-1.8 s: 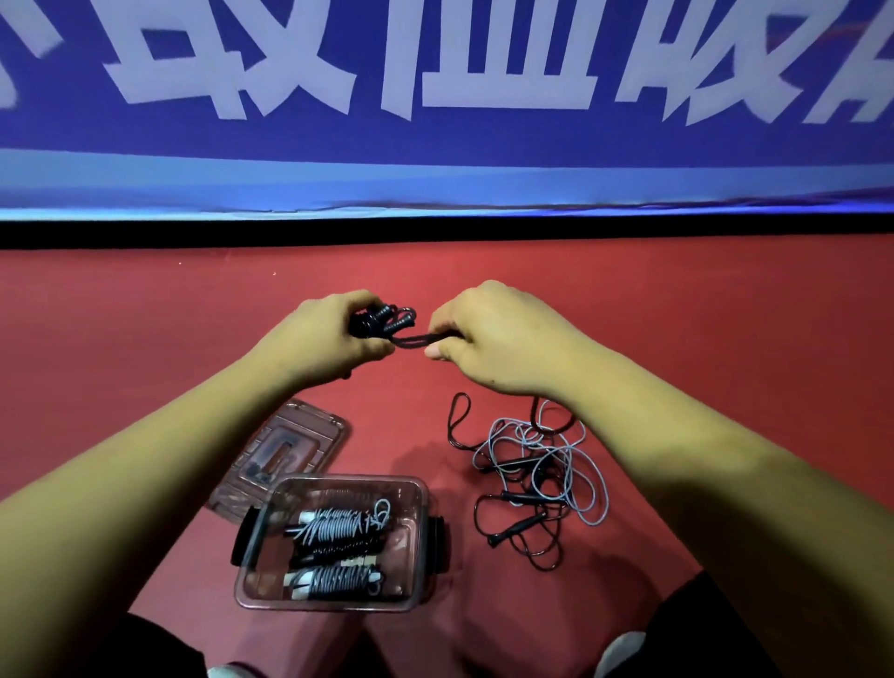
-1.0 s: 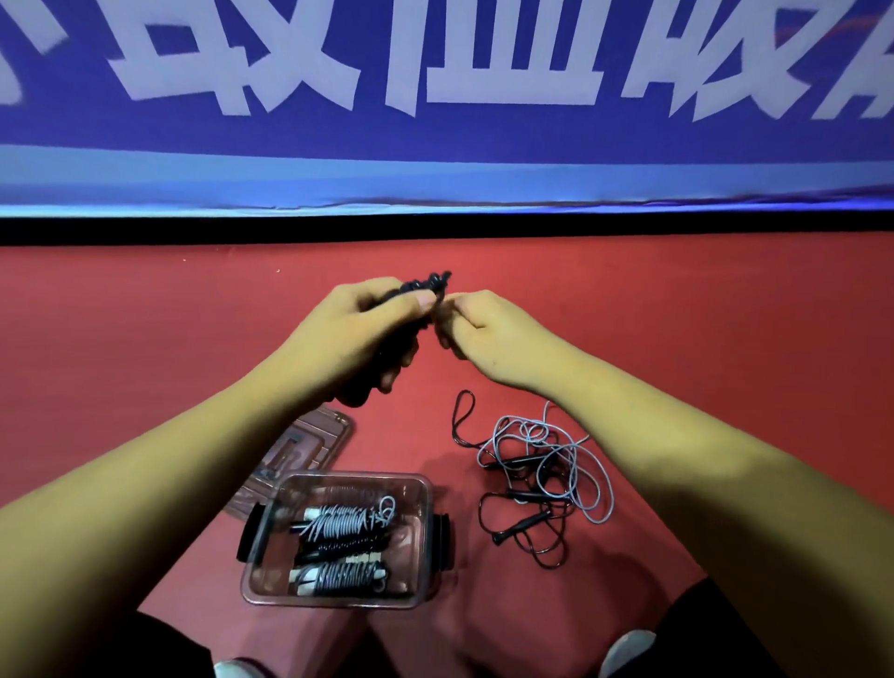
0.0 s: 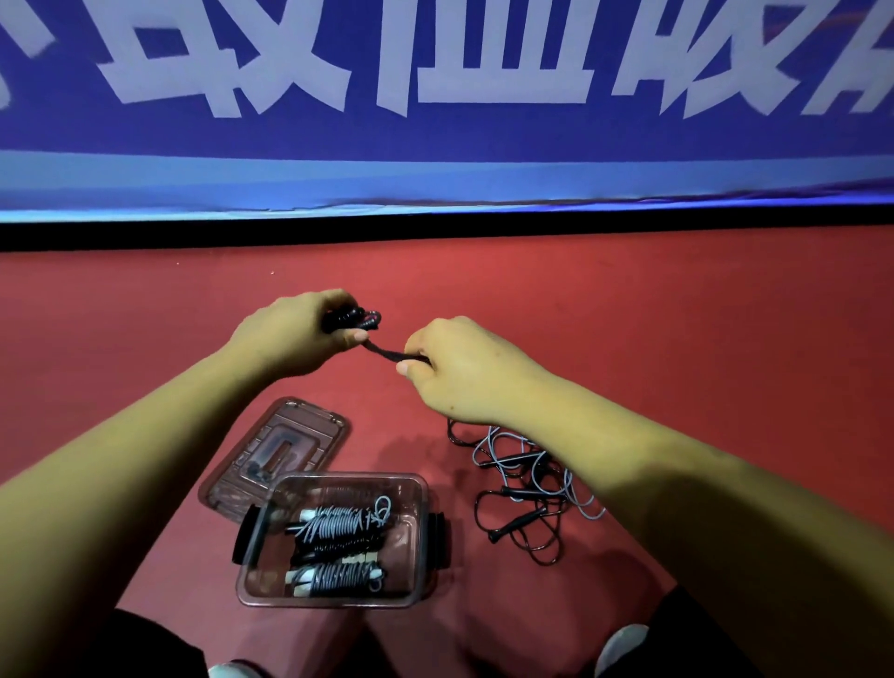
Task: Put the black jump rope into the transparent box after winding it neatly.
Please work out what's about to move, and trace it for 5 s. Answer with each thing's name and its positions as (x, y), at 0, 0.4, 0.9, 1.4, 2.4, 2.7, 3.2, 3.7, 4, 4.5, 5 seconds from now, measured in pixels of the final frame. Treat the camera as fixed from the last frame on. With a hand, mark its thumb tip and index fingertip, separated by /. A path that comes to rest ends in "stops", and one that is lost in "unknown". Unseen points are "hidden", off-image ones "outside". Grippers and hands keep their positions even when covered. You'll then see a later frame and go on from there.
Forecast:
black jump rope: (346, 320) (400, 385) (418, 364) (356, 330) (421, 386) (412, 360) (398, 324) (375, 332) (375, 343) (394, 358) (401, 362)
left hand: (364, 333)/(354, 314) (413, 414)/(430, 387) (462, 379)/(431, 373) (396, 340)/(390, 317) (446, 431)/(420, 373) (439, 390)/(415, 341) (438, 338)/(436, 268) (394, 261)/(415, 251) (391, 263)/(425, 264) (424, 296)/(443, 280) (441, 312)/(448, 291)
right hand: (403, 360)/(433, 380) (417, 326)/(430, 349) (452, 320)/(465, 353) (423, 340)/(434, 372) (430, 353)/(438, 359) (425, 324)/(441, 339) (427, 276)/(451, 302) (458, 281)/(448, 275) (443, 275)/(424, 259) (441, 263)/(433, 244) (451, 290)/(452, 292)

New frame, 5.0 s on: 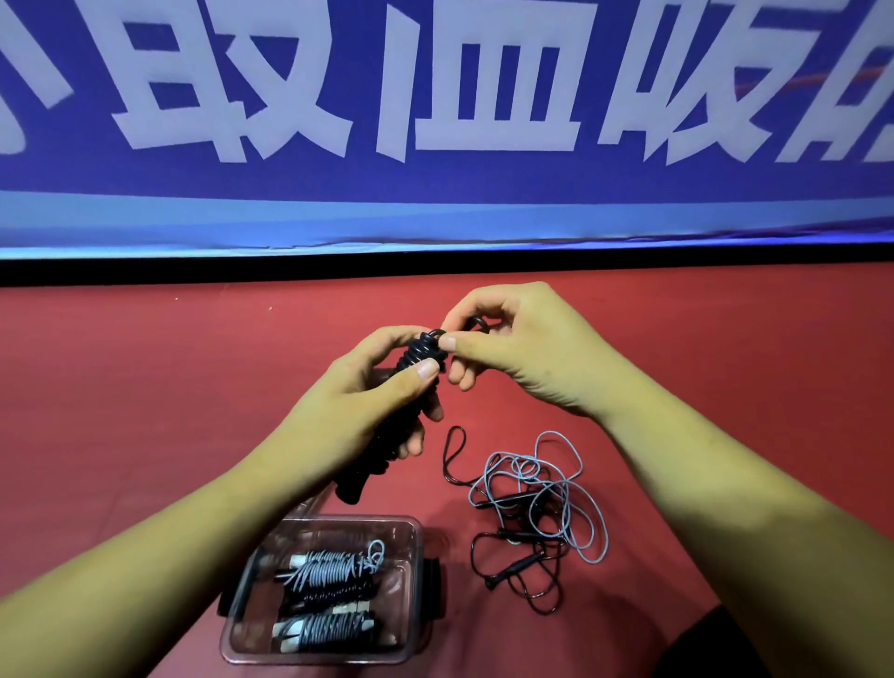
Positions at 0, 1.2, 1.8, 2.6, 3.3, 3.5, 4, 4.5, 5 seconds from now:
black jump rope: (397, 412) (391, 391) (379, 403) (384, 415) (390, 404) (387, 411) (412, 426) (383, 424) (390, 414)
left hand: (436, 364)/(443, 342) (433, 376)/(422, 356) (404, 336)/(403, 357) (403, 328)/(389, 356) (398, 319)/(418, 334) (399, 327)/(412, 349) (439, 344)/(431, 363) (426, 345)/(407, 371) (396, 323)/(399, 353)
right hand: (446, 342)/(447, 343) (443, 343)/(431, 334) (424, 337)/(426, 344) (432, 334)/(433, 319) (447, 317)/(437, 297) (422, 331)/(428, 329) (454, 345)/(459, 347) (452, 341)/(460, 339) (441, 326)/(448, 309)

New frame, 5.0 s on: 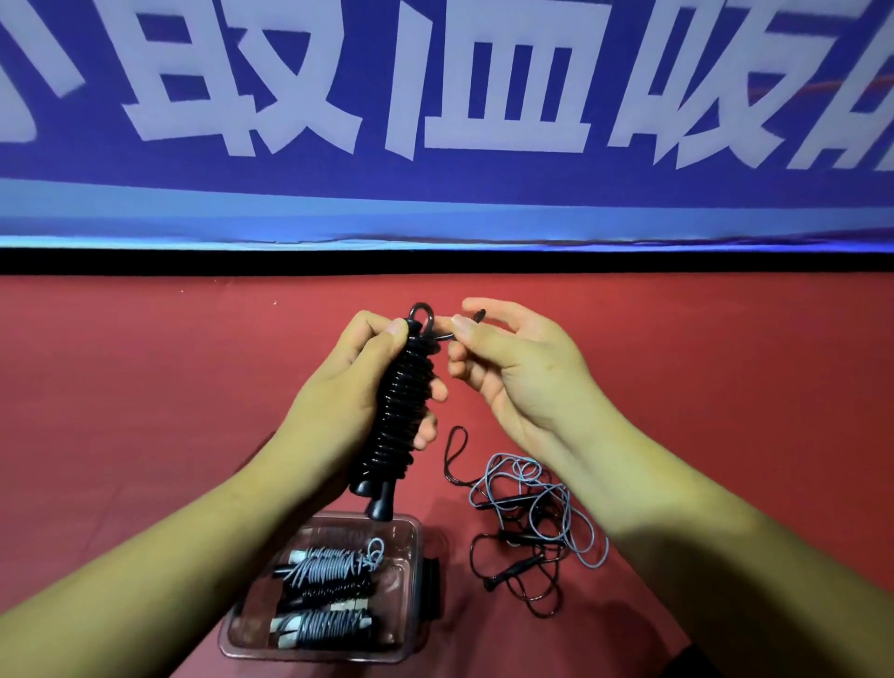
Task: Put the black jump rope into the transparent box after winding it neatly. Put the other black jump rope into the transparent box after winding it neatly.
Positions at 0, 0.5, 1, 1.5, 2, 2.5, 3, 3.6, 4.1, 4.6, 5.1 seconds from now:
black jump rope: (397, 412) (392, 414) (400, 426) (418, 408) (403, 413) (396, 386) (379, 422) (333, 555) (330, 598) stops
left hand: (406, 321)/(408, 351) (405, 322)/(417, 341) (426, 346)/(441, 343) (454, 382)/(463, 374) (443, 366)/(439, 366) (432, 384)/(427, 365) (329, 422)/(344, 407) (284, 558)/(295, 565) (349, 487)/(348, 499) (497, 554)/(498, 533) (496, 544)/(492, 543)
right hand: (450, 325)/(457, 308) (449, 319)/(426, 301) (446, 357)/(450, 351) (462, 375)/(453, 345) (442, 362)/(457, 364) (429, 346)/(436, 366) (427, 415)/(436, 423) (369, 545)/(375, 549) (441, 497)/(441, 505) (514, 593)/(533, 554) (529, 564)/(535, 560)

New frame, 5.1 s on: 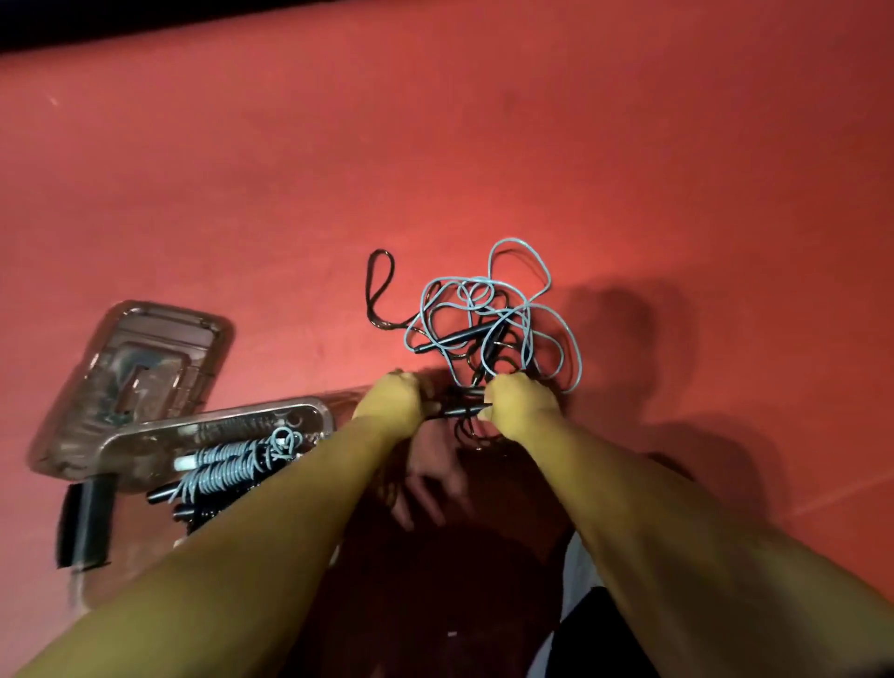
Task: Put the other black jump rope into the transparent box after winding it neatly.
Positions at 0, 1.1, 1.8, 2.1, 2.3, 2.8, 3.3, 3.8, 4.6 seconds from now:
black jump rope: (461, 408) hidden hidden outside outside outside outside outside outside
right hand: (483, 415)/(492, 406) outside (10, 232)/outside outside unknown

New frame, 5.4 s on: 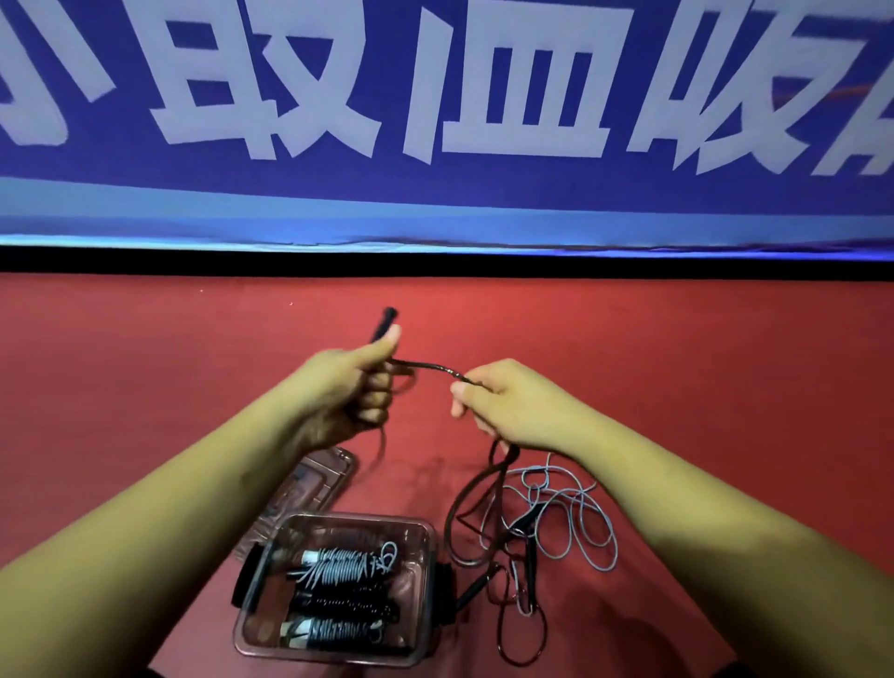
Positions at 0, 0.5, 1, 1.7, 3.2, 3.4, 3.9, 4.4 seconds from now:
black jump rope: (450, 384) (385, 374) (453, 407) (417, 402) (457, 405) (475, 403) (431, 384) (470, 398)
left hand: (402, 335)/(386, 363) (313, 279)/(316, 292) (431, 374)/(430, 394) (342, 325)/(328, 327) (447, 346)/(431, 366) (475, 403)/(445, 408) (434, 416)/(398, 418) (486, 385)/(437, 381)
right hand: (454, 382)/(458, 415) (468, 404)/(514, 448) (484, 358)/(481, 385) (505, 441)/(508, 457) (470, 350)/(467, 363) (501, 327)/(500, 336) (530, 334)/(519, 346) (507, 326)/(480, 345)

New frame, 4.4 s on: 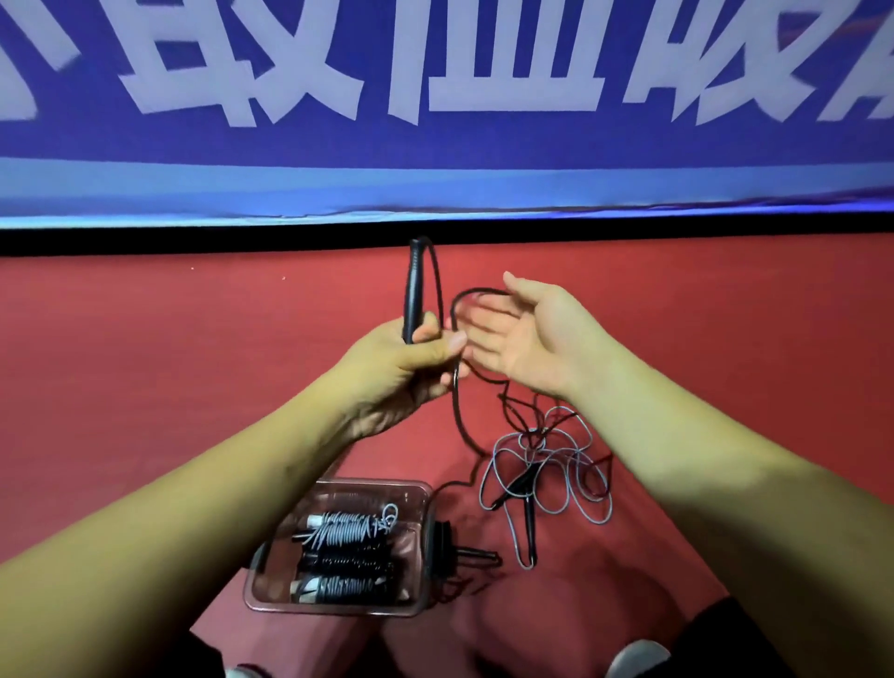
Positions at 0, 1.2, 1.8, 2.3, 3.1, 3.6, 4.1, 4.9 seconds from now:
black jump rope: (453, 356) (477, 387) (410, 375) (424, 383) (455, 385) (447, 369) (442, 370) (370, 304)
left hand: (468, 343)/(418, 340) (512, 420)/(469, 407) (411, 307)/(410, 323) (437, 313)/(399, 317) (474, 418)/(456, 401) (450, 406)/(476, 382) (453, 390)/(473, 401) (373, 267)/(373, 307)
right hand: (490, 283)/(462, 304) (530, 276)/(516, 277) (441, 328)/(451, 353) (446, 318)/(416, 356) (512, 266)/(503, 270) (456, 303)/(471, 352) (448, 305)/(449, 348) (435, 330)/(426, 363)

